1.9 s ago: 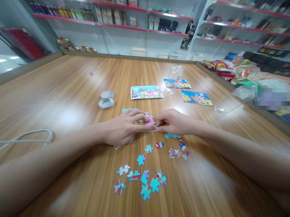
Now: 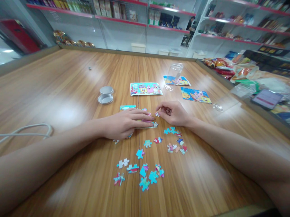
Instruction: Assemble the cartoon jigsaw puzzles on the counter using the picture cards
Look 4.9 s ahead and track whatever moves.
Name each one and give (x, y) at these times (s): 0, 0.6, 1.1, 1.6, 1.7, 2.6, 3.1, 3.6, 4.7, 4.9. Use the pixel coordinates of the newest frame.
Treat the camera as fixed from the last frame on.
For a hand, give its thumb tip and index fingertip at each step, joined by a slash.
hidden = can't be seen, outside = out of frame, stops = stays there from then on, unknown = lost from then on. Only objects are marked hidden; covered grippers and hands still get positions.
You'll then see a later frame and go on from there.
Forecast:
partly assembled cartoon puzzle: (138, 117) (138, 117) (138, 117) (143, 124) (143, 125) (145, 132) (144, 122) stops
multicolored edge puzzle piece: (170, 148) (170, 147) (171, 144) (173, 141) (173, 140) (166, 142) (163, 143) (161, 128) stops
left hand: (133, 128)/(155, 126) (134, 130)/(154, 126) (134, 131)/(156, 129) (140, 145)/(162, 142) (143, 154)/(164, 150) (146, 147)/(163, 142) (145, 147)/(162, 143) (143, 140)/(158, 136) (134, 117)/(142, 113) (135, 117)/(144, 114)
right hand: (159, 114)/(157, 113) (170, 150)/(171, 150) (174, 147)/(172, 147) (171, 143)/(172, 143) (172, 143)/(172, 144) (167, 145)/(168, 145) (167, 140)/(167, 143) (174, 126)/(170, 125) (158, 114)/(156, 116) (155, 116)/(154, 117)

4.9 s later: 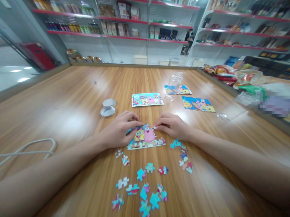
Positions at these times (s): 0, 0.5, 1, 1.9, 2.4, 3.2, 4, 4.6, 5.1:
small white and pink puzzle piece: (154, 127) (153, 126) (152, 128) (153, 128) (153, 127) (157, 131) stops
left hand: (137, 129)/(145, 125) (138, 132)/(149, 129) (138, 132)/(148, 129) (139, 135)/(153, 132) (139, 135)/(153, 133) (140, 137)/(154, 133) (139, 137)/(154, 133) (139, 136)/(153, 133) (129, 113)/(136, 110)
right hand: (157, 127)/(155, 128) (158, 121)/(152, 122) (155, 126)/(152, 126) (156, 125)/(155, 126) (155, 127)/(153, 126) (158, 128)/(159, 130) (161, 125)/(168, 127) (164, 173)/(166, 166) (138, 171)/(130, 158)

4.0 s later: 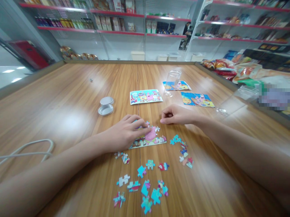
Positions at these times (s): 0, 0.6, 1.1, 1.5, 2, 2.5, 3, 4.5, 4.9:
mottled white and red puzzle piece: (119, 155) (119, 155) (119, 155) (119, 155) (119, 155) (119, 155) hidden hidden (131, 173)
left hand: (138, 135)/(153, 130) (138, 134)/(152, 130) (127, 111)/(134, 108) (127, 113)/(133, 109) (128, 114)/(136, 114) (130, 118)/(140, 120) (130, 118)/(141, 120) (137, 131)/(148, 134) (137, 130)/(148, 132)
right hand: (160, 123)/(167, 124) (164, 169)/(166, 162) (138, 168)/(129, 156) (128, 175)/(131, 164) (132, 166)/(131, 168) (133, 152)/(135, 150) (132, 168)/(135, 168) (134, 173)/(135, 174) (140, 170)/(142, 172)

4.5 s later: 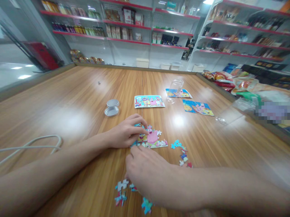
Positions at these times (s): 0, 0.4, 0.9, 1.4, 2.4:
mottled white and red puzzle piece: hidden (131, 174) (127, 180) stops
left hand: (140, 133)/(150, 137) (140, 132)/(150, 135) (140, 132)/(149, 135) (143, 144)/(156, 139) (143, 143)/(157, 140)
right hand: (135, 174)/(135, 176) (141, 171)/(142, 174) (130, 181)/(133, 181) (188, 146)/(188, 146) (181, 175)/(177, 167)

